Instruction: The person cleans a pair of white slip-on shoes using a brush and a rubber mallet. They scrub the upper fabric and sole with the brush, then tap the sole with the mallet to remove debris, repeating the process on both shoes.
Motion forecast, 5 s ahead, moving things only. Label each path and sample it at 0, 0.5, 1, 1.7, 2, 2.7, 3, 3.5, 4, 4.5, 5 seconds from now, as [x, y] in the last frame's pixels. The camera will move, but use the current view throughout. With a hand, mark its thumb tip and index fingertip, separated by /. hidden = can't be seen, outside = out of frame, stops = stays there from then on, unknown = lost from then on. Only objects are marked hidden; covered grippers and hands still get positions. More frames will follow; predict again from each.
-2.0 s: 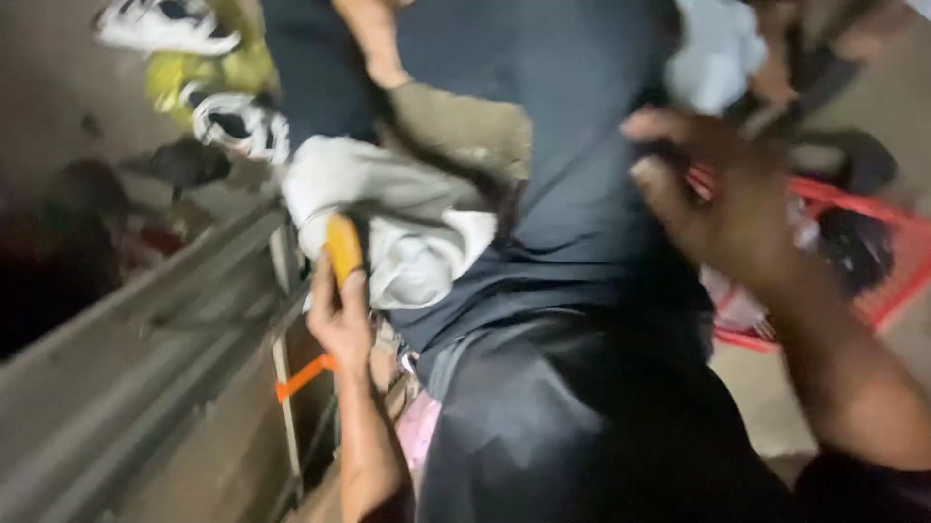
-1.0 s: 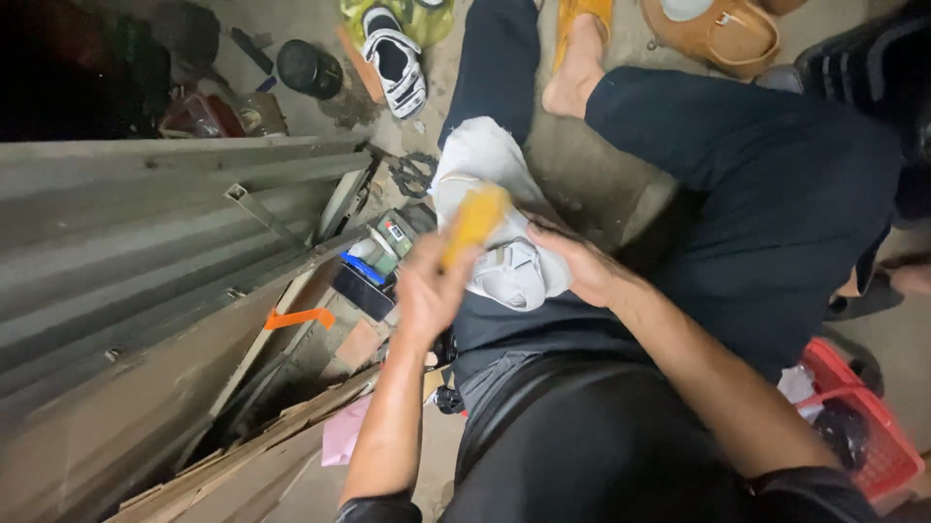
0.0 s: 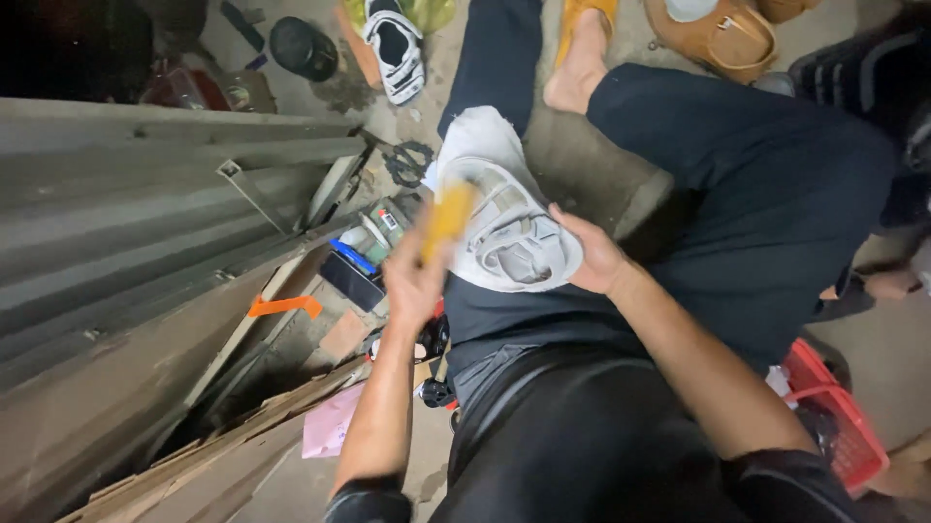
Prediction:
yellow wooden scrub brush: [448, 221] [464, 208] [527, 186] [475, 125] [458, 178] [456, 217] [472, 259] [453, 181] [465, 158] [530, 217] [485, 199]
white strapped sandal: [505, 228] [512, 233] [548, 124] [514, 196] [503, 206] [482, 200] [480, 195] [524, 197] [544, 188] [559, 161] [541, 198]
left hand: [454, 239]/[440, 211] [469, 232]/[449, 196] [527, 215]/[511, 173] [480, 157]/[449, 117] [470, 200]/[442, 171] [458, 238]/[439, 209] [472, 282]/[453, 245] [464, 206]/[445, 184] [470, 186]/[441, 154] [529, 242]/[513, 209] [487, 225]/[467, 192]
right hand: [545, 203]/[513, 216] [547, 201]/[513, 221] [589, 141]/[582, 121] [543, 196]/[537, 155] [511, 252]/[521, 187] [536, 229]/[532, 193] [509, 205]/[531, 177] [537, 220]/[529, 229] [552, 215]/[543, 232] [572, 205]/[561, 222] [563, 213]/[557, 244]

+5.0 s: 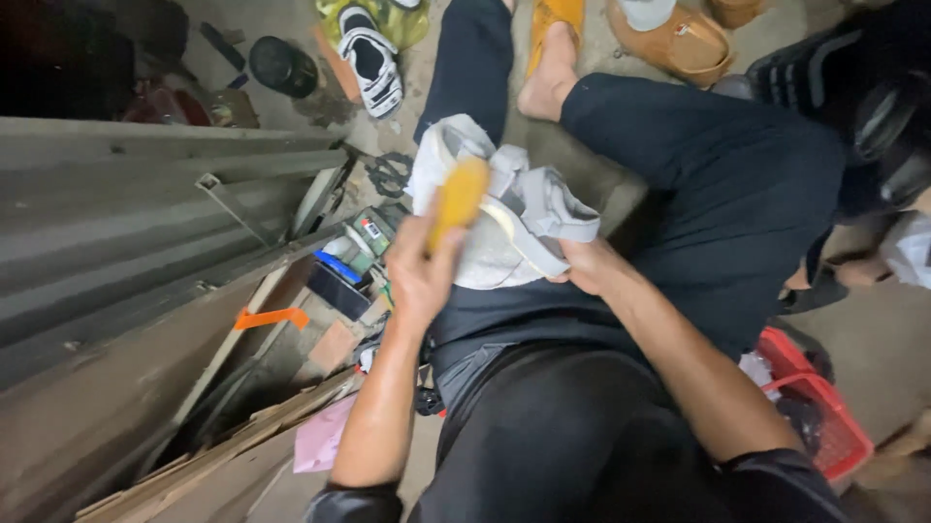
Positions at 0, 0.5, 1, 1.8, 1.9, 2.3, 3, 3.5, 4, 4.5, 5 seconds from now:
yellow wooden scrub brush: [458, 202] [445, 237] [442, 222] [432, 237] [374, 209] [410, 215] [408, 206] [460, 195] [483, 255] [410, 205] [401, 220]
white strapped sandal: [516, 199] [474, 236] [473, 237] [463, 227] [455, 224] [466, 223] [476, 199] [489, 187] [527, 131] [499, 170] [477, 249]
left hand: [462, 227]/[440, 196] [454, 261]/[435, 228] [452, 245]/[435, 212] [437, 264]/[415, 224] [396, 231]/[366, 207] [423, 237]/[395, 207] [419, 231]/[384, 200] [467, 219]/[439, 187] [486, 279]/[469, 244] [451, 232]/[429, 210] [419, 260]/[414, 220]
right hand: [538, 212]/[535, 242] [523, 234]/[489, 197] [522, 237]/[492, 199] [516, 246]/[494, 196] [509, 241]/[493, 197] [470, 260]/[484, 186] [494, 197]/[512, 193] [513, 200]/[529, 206] [555, 156]/[560, 164] [510, 229]/[532, 211] [458, 300]/[434, 203]

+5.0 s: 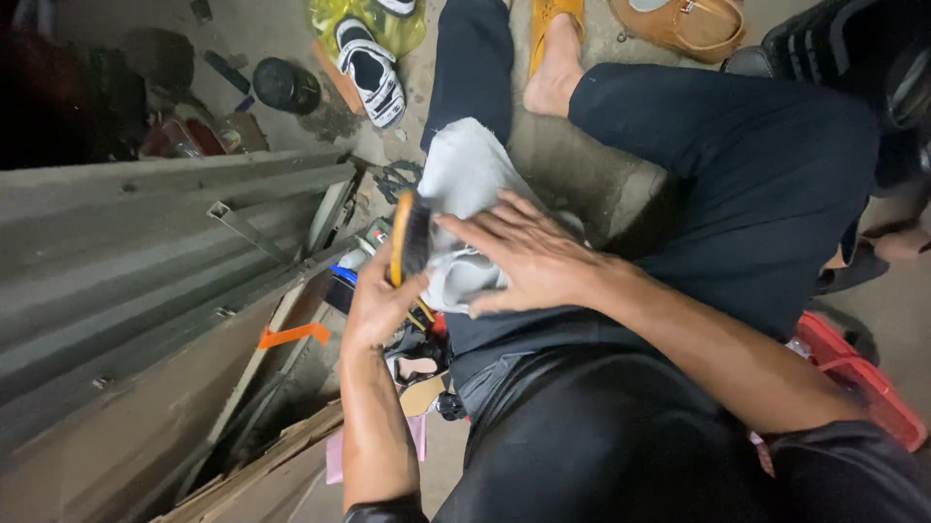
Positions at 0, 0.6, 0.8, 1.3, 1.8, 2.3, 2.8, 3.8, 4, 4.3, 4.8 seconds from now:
yellow wooden scrub brush: [409, 237] [429, 269] [417, 248] [405, 234] [410, 235] [437, 245] [523, 291] [426, 321] [416, 301] [487, 286] [495, 255]
white strapped sandal: [487, 261] [505, 249] [495, 252] [505, 252] [480, 255] [514, 234] [541, 223] [488, 258] [491, 259] [505, 212] [536, 200]
left hand: [430, 275]/[422, 235] [431, 292]/[416, 263] [427, 267]/[409, 242] [410, 262]/[396, 234] [417, 254]/[396, 225] [446, 262]/[425, 233] [522, 321]/[511, 288] [442, 354]/[402, 308] [422, 338]/[396, 293] [495, 307]/[464, 269] [508, 280]/[487, 259]
right hand: [472, 314]/[440, 219] [483, 206]/[502, 192] [474, 206]/[494, 208] [478, 200]/[504, 190] [477, 250]/[499, 184] [510, 216]/[524, 200] [539, 216]/[552, 201] [498, 274]/[536, 201] [489, 269]/[513, 206] [520, 219]/[532, 187] [543, 203]/[554, 176]

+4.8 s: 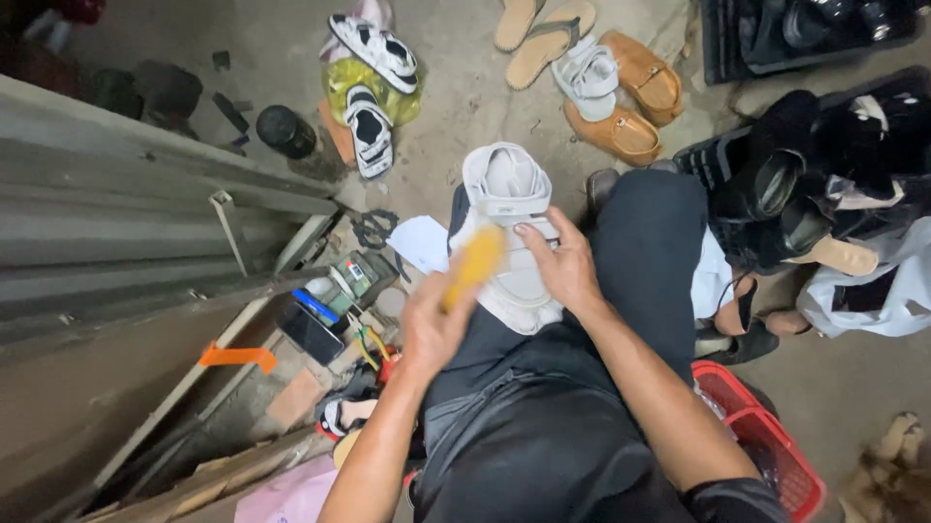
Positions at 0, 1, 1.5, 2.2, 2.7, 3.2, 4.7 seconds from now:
yellow wooden scrub brush: [474, 264] [455, 253] [445, 214] [412, 191] [411, 184] [445, 250] [441, 284]
white strapped sandal: [512, 225] [493, 248] [496, 249] [482, 245] [483, 246] [486, 249] [501, 209]
left hand: [482, 288]/[466, 268] [461, 275]/[432, 241] [457, 237]/[435, 209] [424, 212]/[396, 182] [419, 203]/[394, 176] [452, 273]/[429, 236] [444, 310]/[429, 279]
right hand: [518, 227]/[528, 209] [496, 233]/[520, 233] [501, 231]/[524, 236] [491, 227]/[515, 231] [493, 227]/[514, 232] [501, 267]/[509, 235] [502, 248]/[521, 233]

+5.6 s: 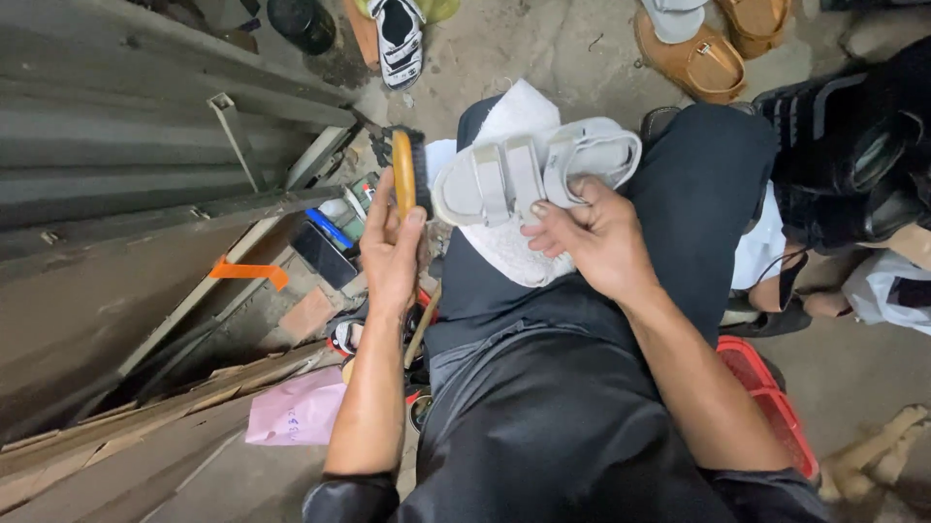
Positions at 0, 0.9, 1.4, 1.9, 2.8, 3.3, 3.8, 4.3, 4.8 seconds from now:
yellow wooden scrub brush: [407, 173] [396, 164] [360, 213] [384, 258] [405, 300] [405, 329] stops
white strapped sandal: [535, 174] [539, 192] [566, 185] [559, 197] [525, 187] [516, 185] [536, 175] [556, 170] [562, 178]
rubber mallet with wooden handle: [423, 320] [423, 320] [423, 320] [423, 320] [423, 320] [425, 280] [398, 207] [446, 140] [521, 164]
left hand: [417, 211]/[387, 177] [424, 200]/[393, 166] [401, 239]/[364, 211] [430, 298]/[423, 298] [429, 328]/[429, 330] [451, 318]/[437, 326] [433, 267]/[423, 282] [427, 264]/[420, 253] [451, 234]/[450, 213]
right hand: [534, 211]/[549, 202] [516, 262]/[536, 238] [584, 229]/[595, 221] [565, 260]/[591, 244] [570, 248]/[585, 181] [551, 255]/[574, 184] [627, 178]/[599, 176] [599, 190]/[626, 171] [608, 195]/[638, 171]

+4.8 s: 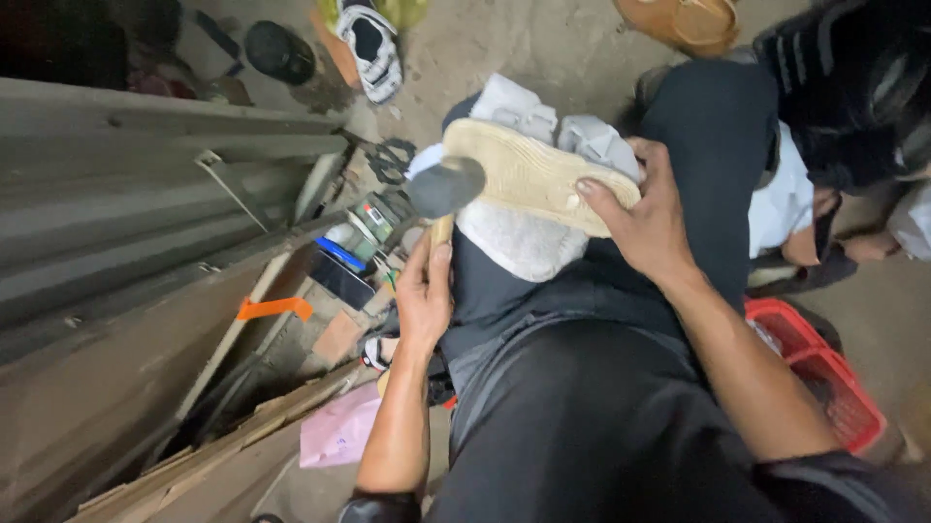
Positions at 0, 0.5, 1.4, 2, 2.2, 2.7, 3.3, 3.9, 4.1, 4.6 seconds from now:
white strapped sandal: [543, 167] [535, 166] [529, 170] [516, 165] [510, 167] [509, 171] [503, 179] [501, 170] stops
rubber mallet with wooden handle: [444, 203] [413, 188] [423, 159] [443, 163] [438, 166] [443, 172] [481, 190] [507, 198] [499, 187] [508, 194]
left hand: [441, 246]/[437, 224] [416, 218]/[410, 214] [409, 178]/[395, 149] [421, 186]/[411, 149] [425, 187]/[415, 159] [439, 196]/[418, 157] [468, 210]/[452, 172] [486, 216]/[470, 183] [480, 212]/[466, 175] [485, 218]/[479, 187]
right hand: [591, 177]/[621, 144] [586, 177]/[615, 143] [562, 173]/[599, 134] [559, 162]/[584, 134] [541, 159]/[570, 129] [542, 164]/[578, 133] [538, 172]/[577, 135] stops

